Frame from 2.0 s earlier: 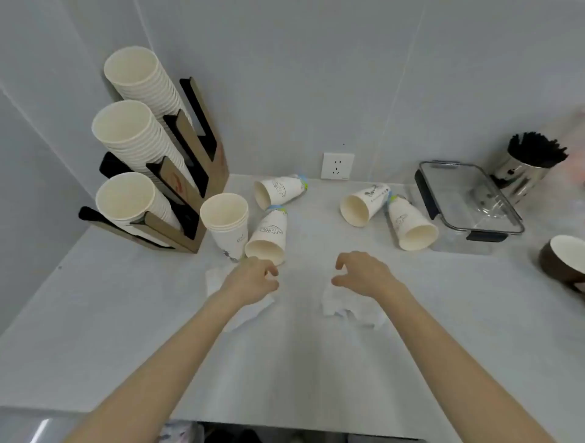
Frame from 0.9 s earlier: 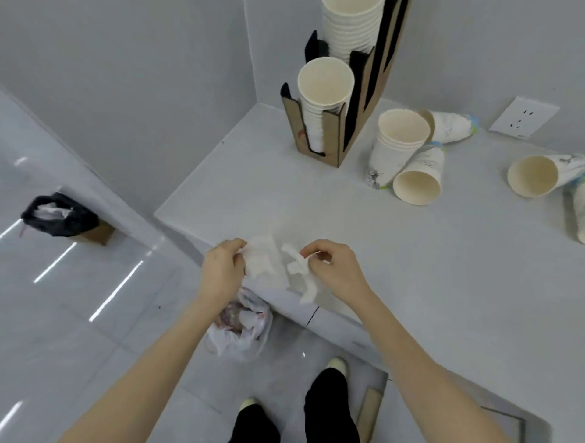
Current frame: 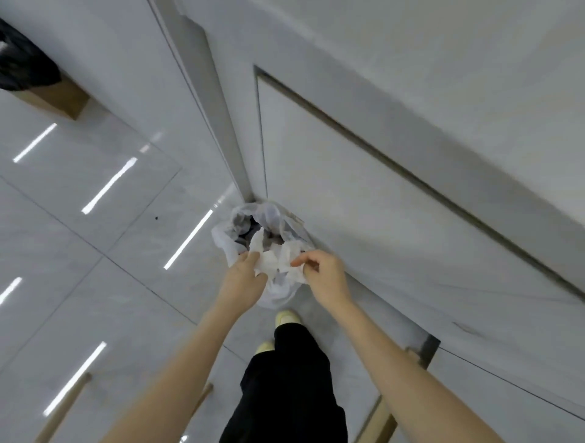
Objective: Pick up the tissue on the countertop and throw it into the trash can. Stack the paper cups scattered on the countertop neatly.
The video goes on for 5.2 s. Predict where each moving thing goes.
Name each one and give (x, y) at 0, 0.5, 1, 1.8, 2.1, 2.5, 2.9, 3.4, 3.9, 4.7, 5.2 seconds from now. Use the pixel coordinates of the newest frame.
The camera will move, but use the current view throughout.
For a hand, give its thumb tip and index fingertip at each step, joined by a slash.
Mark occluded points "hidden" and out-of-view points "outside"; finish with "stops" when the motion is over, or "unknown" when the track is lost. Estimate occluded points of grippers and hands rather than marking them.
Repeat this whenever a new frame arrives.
white tissue: (265, 258) (256, 244) hidden hidden hidden hidden hidden hidden hidden hidden hidden
white tissue: (292, 259) (274, 249) hidden hidden hidden hidden hidden hidden hidden hidden hidden
left hand: (261, 273)/(259, 258) (257, 266)/(248, 239) (442, 185)/(525, 162) unknown
right hand: (311, 272)/(292, 268) (289, 254)/(280, 236) (450, 206)/(447, 123) unknown

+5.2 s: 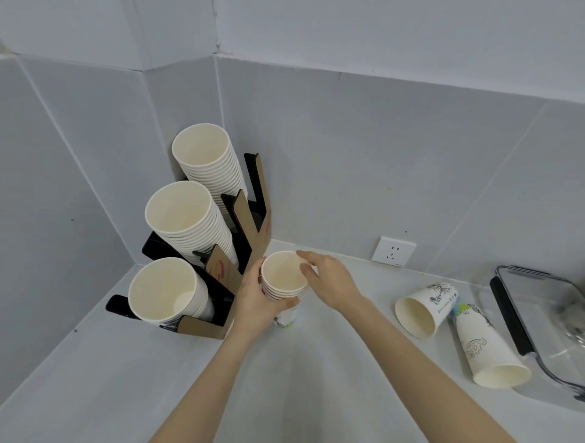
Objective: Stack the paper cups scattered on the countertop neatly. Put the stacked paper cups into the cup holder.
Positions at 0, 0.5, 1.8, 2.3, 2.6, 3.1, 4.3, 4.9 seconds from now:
short stack of white paper cups: (284, 295) (360, 306) (382, 318) (414, 334) (414, 336) (414, 333) (284, 263) (134, 284)
white printed paper cup: (284, 274) (368, 285) hidden hidden hidden hidden hidden hidden
white printed paper cup: (425, 310) (424, 309) (380, 293) (416, 307) (415, 309) (414, 314) hidden hidden
white printed paper cup: (487, 348) (487, 348) (487, 348) (483, 350) (472, 340) (459, 266) (294, 215) (147, 249)
left hand: (303, 304)/(279, 261) (376, 319)/(348, 264) (398, 330)/(375, 278) (428, 350)/(405, 291) (429, 351)/(400, 289) (429, 350)/(407, 291) (312, 282)/(260, 187) (161, 307)/(105, 225)
right hand: (304, 263)/(297, 252) (414, 306)/(416, 277) (407, 280)/(395, 273) (493, 349)/(469, 321) (509, 360)/(480, 337) (525, 251)/(511, 231) (340, 208)/(316, 200) (168, 242)/(159, 216)

